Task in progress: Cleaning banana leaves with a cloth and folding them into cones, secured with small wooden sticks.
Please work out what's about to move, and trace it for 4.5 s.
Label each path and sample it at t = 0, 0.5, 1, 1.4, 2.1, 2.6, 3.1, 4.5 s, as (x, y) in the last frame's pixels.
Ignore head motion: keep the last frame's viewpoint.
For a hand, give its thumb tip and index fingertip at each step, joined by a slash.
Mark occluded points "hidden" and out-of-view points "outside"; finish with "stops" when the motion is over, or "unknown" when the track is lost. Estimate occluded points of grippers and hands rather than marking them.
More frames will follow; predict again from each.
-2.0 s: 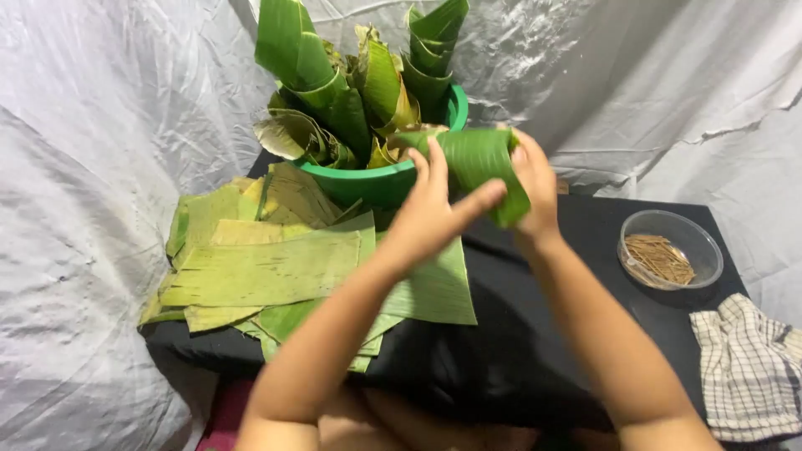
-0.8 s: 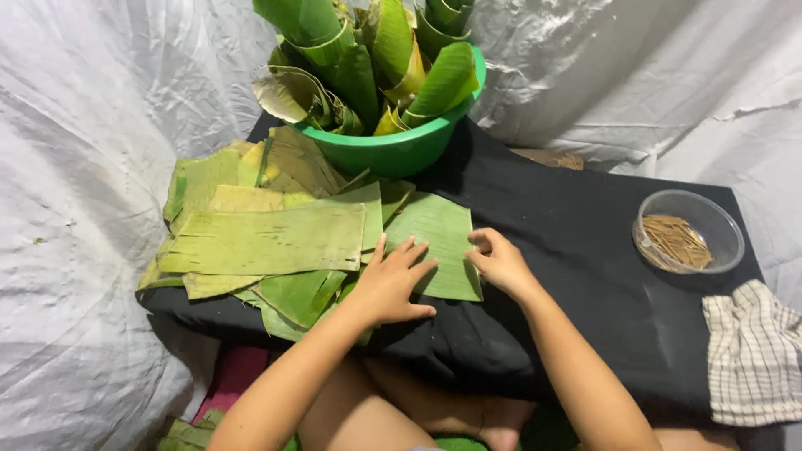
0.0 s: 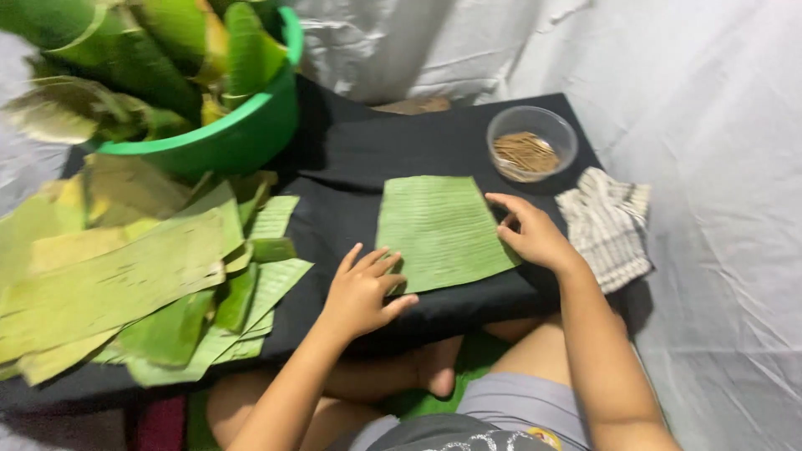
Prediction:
square green banana leaf piece: (441, 232) (439, 244) (453, 236) (423, 251) (450, 241) (424, 237) (446, 228) (436, 238)
white checkered cloth: (608, 228) (601, 225) (390, 229) (443, 211) (405, 203) (457, 200) (413, 273) (558, 239)
left hand: (413, 300)/(401, 279) (381, 288)/(384, 263) (371, 293)/(366, 267) (377, 303)/(375, 261) (376, 299)/(375, 260) (378, 297)/(376, 256) (380, 301)/(376, 258) (389, 304)/(384, 260)
right hand: (504, 233)/(489, 199) (590, 231)/(583, 214) (373, 250)/(373, 225) (439, 227)/(432, 205) (388, 214)/(379, 198) (457, 210)/(447, 184) (405, 284)/(403, 271) (558, 232)/(550, 212)

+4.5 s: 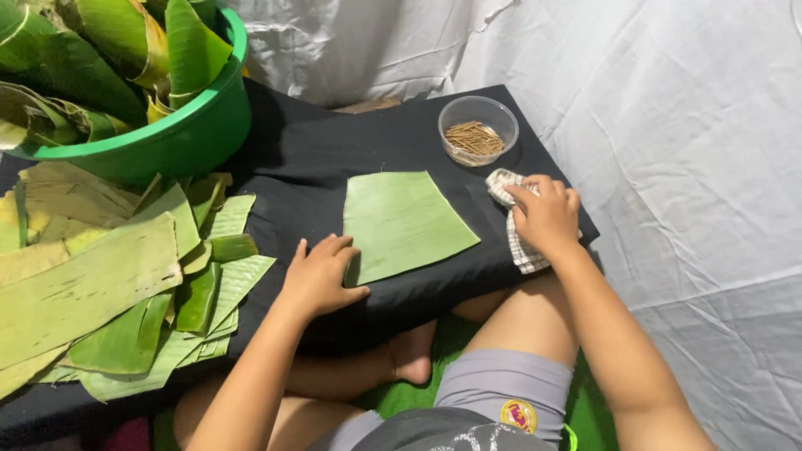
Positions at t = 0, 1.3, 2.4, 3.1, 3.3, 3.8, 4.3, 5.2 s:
square green banana leaf piece: (403, 225) (400, 234) (385, 241) (393, 236) (397, 234) (400, 226) (399, 208) (396, 264)
white checkered cloth: (518, 215) (525, 216) (434, 199) (468, 222) (501, 208) (527, 222) stops
left hand: (363, 293)/(354, 251) (369, 279)/(345, 240) (363, 283)/(337, 245) (361, 282)/(335, 245) (363, 280)/(337, 242) (389, 286)/(389, 275) (348, 239)/(295, 217) (347, 256)/(349, 244)
right hand: (518, 211)/(509, 193) (514, 220)/(513, 192) (423, 199)/(418, 184) (457, 231)/(449, 212) (494, 205)/(483, 190) (418, 298)/(415, 275) (447, 213)/(443, 209) (463, 230)/(462, 227)

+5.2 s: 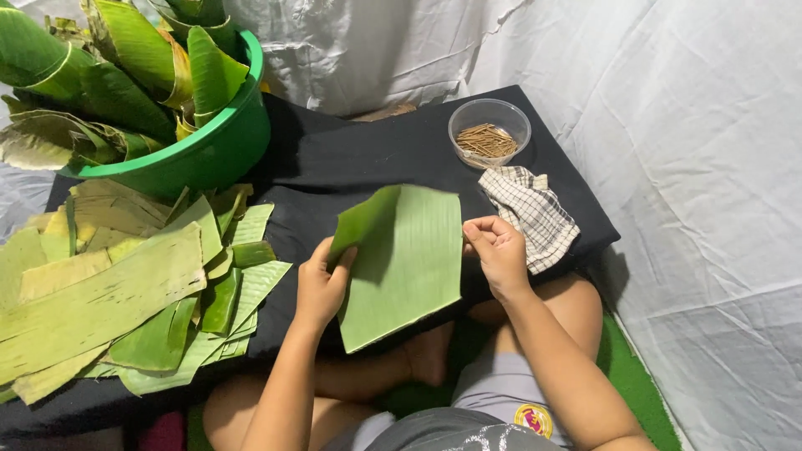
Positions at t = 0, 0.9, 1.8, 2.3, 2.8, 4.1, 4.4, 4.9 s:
square green banana leaf piece: (401, 261) (399, 264) (399, 266) (400, 268) (390, 255) (393, 256) (407, 240) (427, 263)
left hand: (351, 253)/(353, 241) (345, 257)/(348, 252) (344, 259)/(348, 254) (345, 260)/(348, 255) (333, 254)/(336, 250) (352, 259)/(358, 246) (379, 275)/(352, 237) (369, 290)/(390, 252)
right hand: (466, 226)/(466, 223) (452, 235)/(449, 239) (461, 229)/(459, 237) (454, 232)/(452, 237) (485, 220)/(480, 225) (444, 244)/(428, 212) (456, 236)/(460, 203) (451, 187)/(441, 219)

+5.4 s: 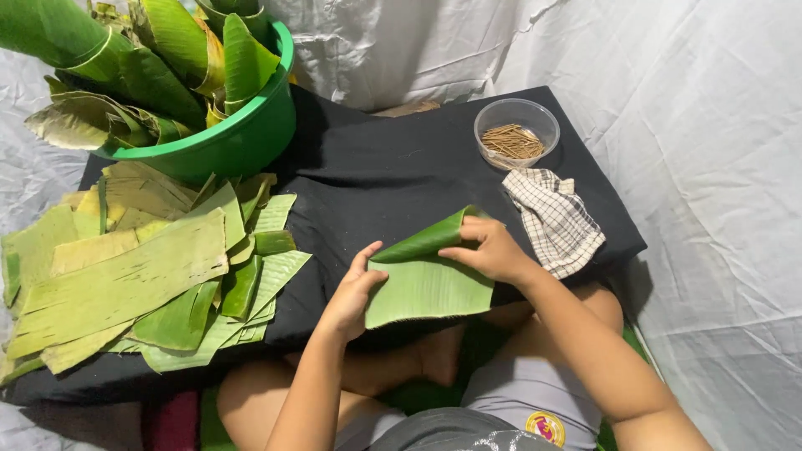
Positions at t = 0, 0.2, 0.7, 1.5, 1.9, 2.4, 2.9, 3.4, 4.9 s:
square green banana leaf piece: (432, 269) (429, 269) (430, 270) (416, 259) (407, 264) (427, 290) (426, 285) (431, 265) (447, 230)
left hand: (380, 273)/(377, 243) (373, 276)/(367, 243) (399, 278)/(363, 253) (401, 268)/(343, 234) (417, 279)/(410, 262) (401, 302)/(403, 270) (393, 319)/(397, 288) (425, 280)/(421, 305) (434, 287)/(421, 263)
right hand: (443, 256)/(439, 242) (443, 266)/(446, 259) (442, 254)/(454, 263) (436, 262)/(442, 266) (429, 284)/(430, 286) (436, 303)/(425, 289) (459, 279)/(441, 280) (437, 281)/(424, 232) (434, 273)/(478, 200)

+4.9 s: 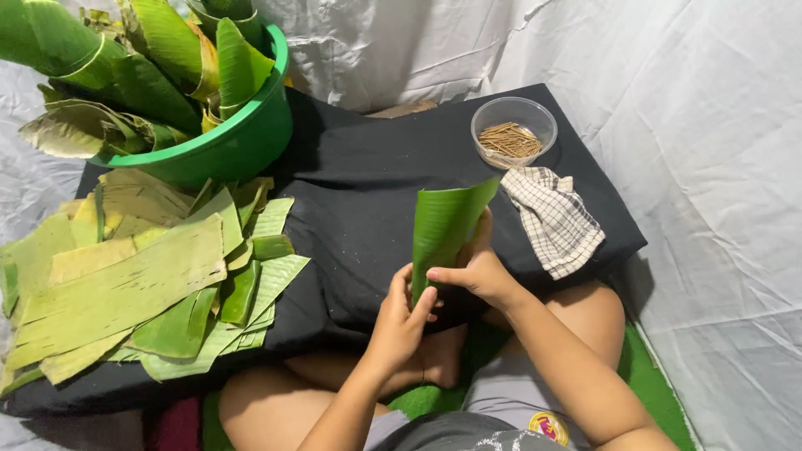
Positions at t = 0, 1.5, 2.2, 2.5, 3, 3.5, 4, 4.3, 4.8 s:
square green banana leaf piece: (444, 232) (450, 150) (459, 126) (458, 120) (454, 118) (461, 111) (473, 108) (474, 110) (483, 106)
left hand: (433, 290)/(418, 267) (435, 196)/(461, 198) (454, 161)/(466, 157) (459, 158)/(469, 154) (461, 161)/(465, 156) (465, 157)/(464, 149) (468, 157)/(465, 145) stops
right hand: (432, 276)/(475, 201) (504, 188)/(516, 150) (515, 145)/(512, 145) (514, 153)/(513, 149) (489, 141)/(496, 126) (486, 147)/(494, 138) (487, 149)/(494, 139) (493, 142)/(509, 140) (500, 142)/(520, 151)

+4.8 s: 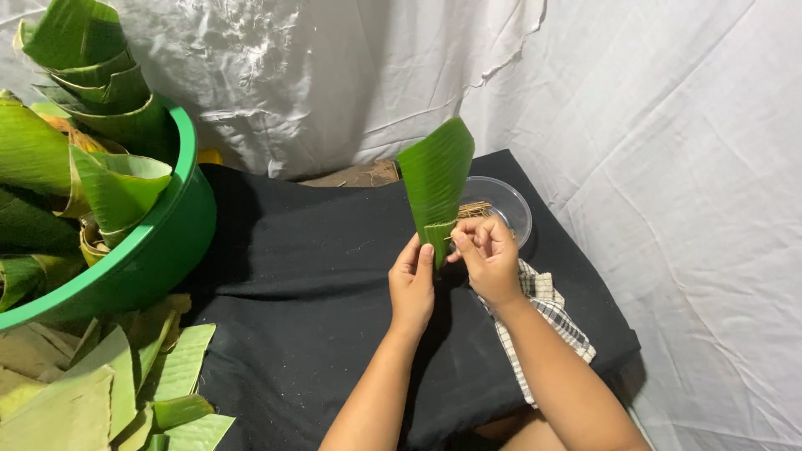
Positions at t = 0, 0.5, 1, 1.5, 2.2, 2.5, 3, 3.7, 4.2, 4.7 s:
square green banana leaf piece: (436, 185) (434, 186) (427, 188) (427, 186) (423, 189) (455, 199) (361, 245) outside outside outside
left hand: (426, 246)/(423, 226) (427, 248)/(422, 227) (428, 250)/(422, 233) (427, 249)/(422, 232) (446, 257)/(415, 224) (443, 265)/(426, 237) (340, 261)/(364, 240) outside (69, 286)/(37, 259) outside/(123, 396)
right hand: (458, 232)/(480, 245) (460, 230)/(481, 249) (451, 233)/(482, 256) (442, 241)/(469, 266) (445, 244)/(446, 235) (462, 237)/(502, 180) (392, 279)/(389, 279) (95, 304)/(53, 302) (99, 277)/(55, 244) (179, 385)/(166, 362)

